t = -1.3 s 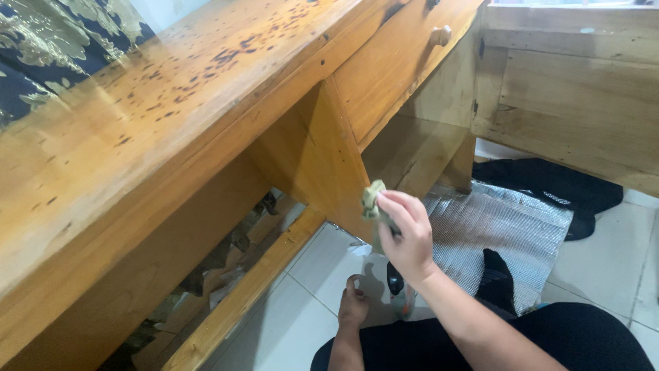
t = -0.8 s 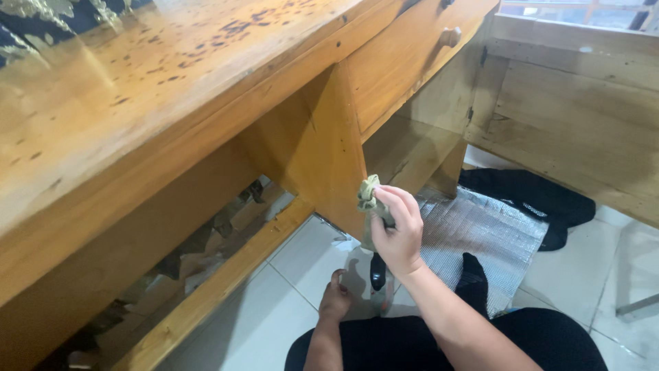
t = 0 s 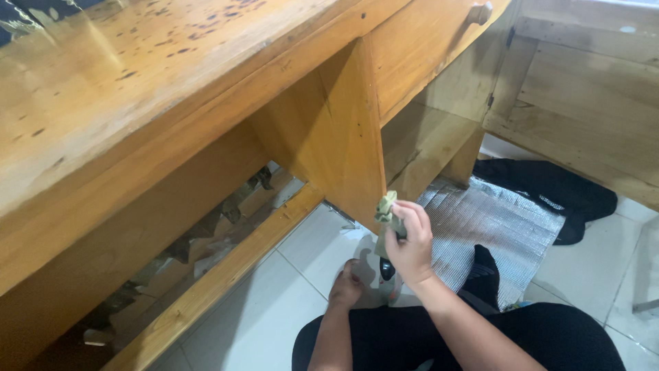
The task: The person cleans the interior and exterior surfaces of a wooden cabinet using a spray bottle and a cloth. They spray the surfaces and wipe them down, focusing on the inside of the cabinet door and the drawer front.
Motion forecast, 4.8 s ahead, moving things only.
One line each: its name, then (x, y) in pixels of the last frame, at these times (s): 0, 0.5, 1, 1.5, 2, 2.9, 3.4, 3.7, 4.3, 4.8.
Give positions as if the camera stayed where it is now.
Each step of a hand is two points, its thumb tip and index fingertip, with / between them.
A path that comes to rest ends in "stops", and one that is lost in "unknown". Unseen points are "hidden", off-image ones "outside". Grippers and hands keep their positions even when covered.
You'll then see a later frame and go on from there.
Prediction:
olive green cloth: (388, 216) (388, 218) (388, 242) (386, 256) (389, 253) (421, 275) (425, 274) (422, 229) (404, 211) (402, 220)
clear spray bottle with black nozzle: (388, 276) (388, 276) (379, 269) (371, 276) (364, 273) (394, 294) (394, 290) (395, 287) (386, 275) (386, 274)
left hand: (359, 284)/(357, 262) (383, 293)/(367, 256) (387, 282)/(373, 257) (386, 282)/(365, 251) (374, 275)/(356, 247) (402, 303)/(398, 266) (408, 294)/(399, 261) (406, 289)/(391, 256) (398, 283)/(387, 267) (399, 284)/(389, 266)
right hand: (391, 223)/(395, 208) (391, 224)/(394, 209) (392, 242)/(396, 226) (391, 252)/(395, 236) (391, 251)/(398, 237) (416, 260)/(410, 258) (424, 258)/(417, 256) (415, 209)/(424, 196) (404, 203)/(400, 199) (409, 210)/(396, 203)

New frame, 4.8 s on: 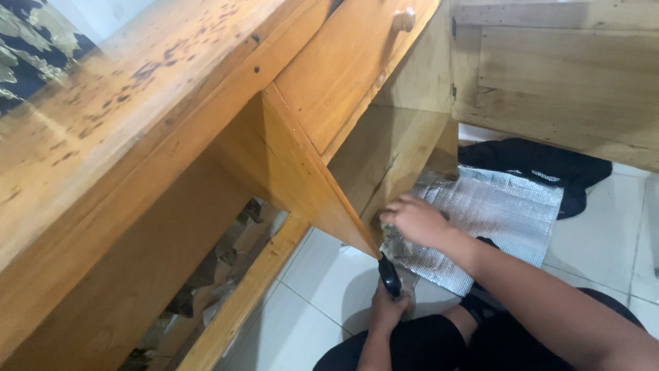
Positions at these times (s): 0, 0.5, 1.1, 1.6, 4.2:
olive green cloth: (393, 233) (392, 232) (397, 199) (397, 187) (410, 153)
right hand: (399, 220)/(384, 216) (397, 226)/(382, 219) (404, 201)/(390, 197) (401, 193)/(392, 192) (419, 156)/(406, 155)

